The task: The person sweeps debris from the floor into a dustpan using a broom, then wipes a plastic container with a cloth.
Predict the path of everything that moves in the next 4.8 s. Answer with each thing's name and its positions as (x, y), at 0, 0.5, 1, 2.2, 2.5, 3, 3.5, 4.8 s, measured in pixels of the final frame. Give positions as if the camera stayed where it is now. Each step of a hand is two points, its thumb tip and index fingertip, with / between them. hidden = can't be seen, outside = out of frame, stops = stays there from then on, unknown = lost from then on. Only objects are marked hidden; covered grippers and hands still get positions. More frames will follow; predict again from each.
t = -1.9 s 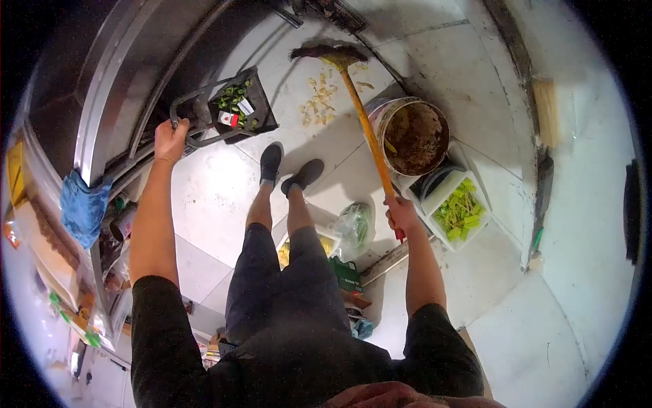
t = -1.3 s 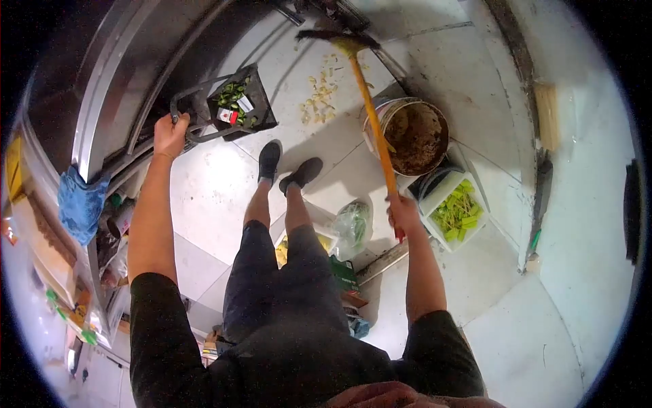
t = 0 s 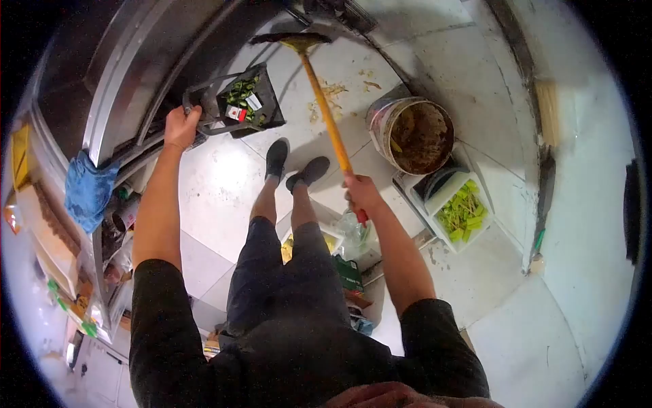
broom with yellow-orange handle: (322, 102) (355, 122) (423, 95) (369, 106) (361, 107) (377, 139) (326, 146) (286, 161)
black long-handled dustpan: (242, 102) (242, 102) (240, 105) (260, 101) (262, 100) (247, 92) (248, 83) (256, 95)
pile of pale vegetable peelings: (328, 99) (328, 99) (328, 99) (313, 111) (316, 107) (290, 108) (270, 98) (267, 98)
left hand: (197, 105)/(193, 113) (199, 107)/(195, 113) (202, 105)/(195, 111) (251, 96)/(241, 98) (259, 92)/(244, 92) (252, 96)/(237, 96) (253, 97)/(229, 97) (245, 100)/(229, 97)
right hand: (346, 171)/(346, 190) (387, 212)/(387, 223) (494, 159)/(503, 156) (447, 165)/(454, 158) (426, 152)/(432, 147) (420, 227)/(429, 225) (355, 259)/(366, 258) (294, 245)/(305, 246)

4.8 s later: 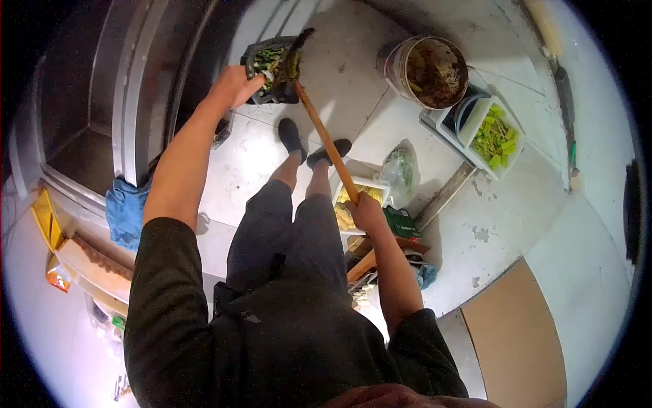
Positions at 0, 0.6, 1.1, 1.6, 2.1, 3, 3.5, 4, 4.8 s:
broom with yellow-orange handle: (319, 124) (329, 98) (344, 126) (347, 95) (328, 101) (321, 119) (358, 79) (380, 45) (324, 103)
black long-handled dustpan: (272, 71) (267, 73) (255, 75) (253, 77) (247, 79) (240, 77) (240, 83) (275, 106) (265, 138)
left hand: (264, 78)/(246, 81) (254, 76)/(243, 83) (245, 86)/(230, 93) (236, 88)/(226, 94) (227, 84)/(216, 93) (228, 91)/(218, 95) (226, 97)/(216, 104) (243, 138)/(249, 151) (242, 155)/(249, 166)
right hand: (349, 201)/(360, 199) (377, 160)/(387, 156) (375, 212)/(385, 212) (401, 184)/(411, 180) (396, 189)/(406, 184) (359, 208)/(371, 208) (424, 175)/(434, 169) (462, 94)/(469, 84) (423, 98)/(421, 83)

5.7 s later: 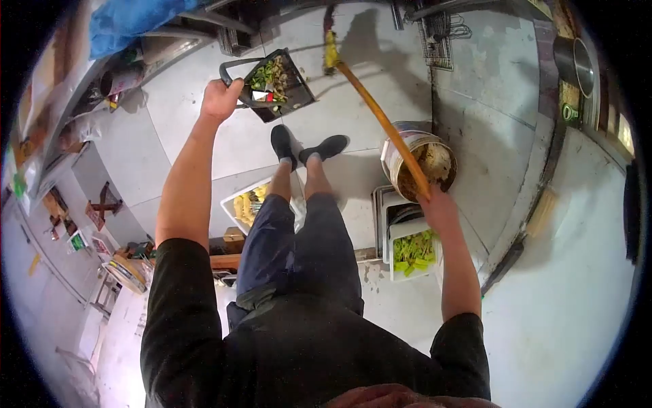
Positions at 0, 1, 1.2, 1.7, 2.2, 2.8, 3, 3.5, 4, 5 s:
broom with yellow-orange handle: (374, 107) (321, 108) (353, 104) (333, 113) (299, 60) (354, 103) (378, 82) (313, 110) (352, 102) (333, 138)
black long-handled dustpan: (273, 85) (255, 86) (253, 85) (251, 87) (248, 90) (244, 91) (245, 91) (246, 92) (242, 93) (232, 94)
left hand: (240, 81)/(232, 97) (242, 80)/(231, 92) (237, 81)/(228, 94) (224, 87)/(217, 98) (224, 97)/(219, 109) (226, 97)/(221, 108) (227, 93)/(220, 104) (233, 90)/(223, 103) (221, 96)/(215, 108) (219, 98)/(212, 110)
right hand: (420, 197)/(430, 195) (370, 197)/(378, 192) (386, 202)/(396, 201) (366, 207)/(375, 209) (311, 95)/(317, 111) (379, 190)/(379, 200) (408, 168)/(418, 177) (370, 194)/(381, 195) (371, 178)/(380, 185) (341, 222)/(351, 231)

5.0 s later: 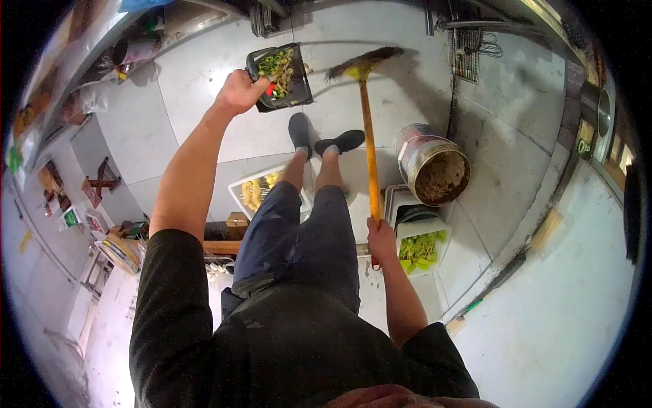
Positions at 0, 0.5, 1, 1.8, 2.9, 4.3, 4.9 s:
broom with yellow-orange handle: (369, 136) (339, 119) (327, 126) (327, 136) (313, 134) (320, 130) (383, 186)
black long-handled dustpan: (280, 76) (279, 80) (274, 81) (275, 85) (271, 86) (266, 88) (298, 87)
left hand: (266, 78)/(253, 90) (266, 73)/(250, 85) (267, 87)/(250, 94) (263, 90)/(247, 97) (258, 88)/(244, 94) (254, 91)/(241, 98) (242, 105)/(226, 115)
right hand: (369, 220)/(375, 229) (350, 206)/(353, 209) (338, 212)/(341, 220) (329, 214)/(336, 217) (321, 217)/(322, 225) (330, 212)/(333, 218) (382, 271)/(388, 271)

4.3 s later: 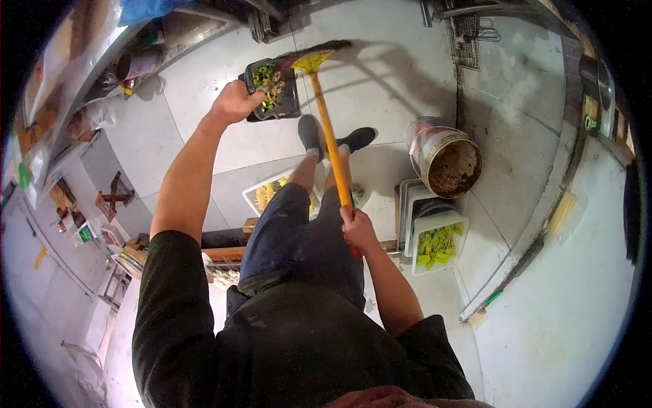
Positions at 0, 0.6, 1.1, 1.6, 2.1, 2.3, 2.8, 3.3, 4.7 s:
broom with yellow-orange handle: (328, 129) (395, 179) (395, 237) (412, 260) (395, 284) (389, 291) (420, 261) (411, 265) (386, 296)
black long-handled dustpan: (271, 90) (302, 86) (496, 263) (520, 353) (513, 317) (509, 308) (496, 279) (488, 260) (496, 294)
left hand: (259, 94)/(246, 101) (248, 107)/(233, 118) (439, 304)/(414, 285) (483, 373)/(492, 361) (442, 349)/(453, 337) (432, 347)/(441, 335) (421, 328)/(421, 323) (400, 314)/(399, 310) (401, 320)/(407, 310)
right hand: (345, 209)/(348, 216) (400, 265)/(406, 266) (388, 292)/(389, 295) (388, 299)/(385, 298) (381, 303)/(377, 302) (379, 306)/(375, 304) (373, 309)/(369, 307) (370, 308)/(365, 306) (336, 343)/(338, 336)

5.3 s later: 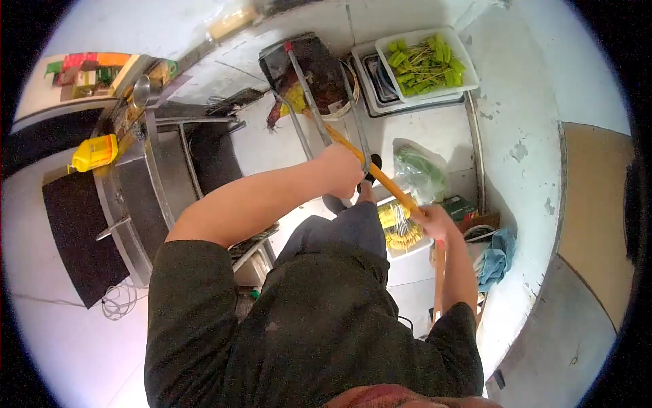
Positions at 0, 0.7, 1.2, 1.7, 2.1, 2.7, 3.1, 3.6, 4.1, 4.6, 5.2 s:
broom with yellow-orange handle: (357, 154) (354, 149) (375, 170) (376, 187) (348, 169) (329, 176) (330, 176) (326, 177) (329, 180) (357, 191) (388, 172)
black long-handled dustpan: (302, 71) (307, 71) (291, 84) (209, 176) (255, 183) (264, 184) (266, 183) (257, 188) (232, 208) (188, 209) (313, 93)
left hand: (347, 187)/(339, 180) (347, 188)/(341, 180) (322, 194)/(307, 185) (215, 196)/(209, 204) (247, 186)/(244, 195) (251, 192)/(249, 202) (258, 186)/(254, 194) (251, 197)/(249, 205) (218, 225)/(223, 232) (165, 196)/(169, 203) (387, 30)/(367, 23)
right hand: (413, 216)/(415, 219) (414, 221)/(414, 225) (431, 251)/(432, 249) (468, 269)/(471, 252) (404, 207)/(409, 205) (376, 228)/(385, 222) (373, 214)/(379, 210) (376, 218)/(382, 210) (386, 221)/(395, 216) (408, 242)/(417, 240) (424, 231)/(430, 232)

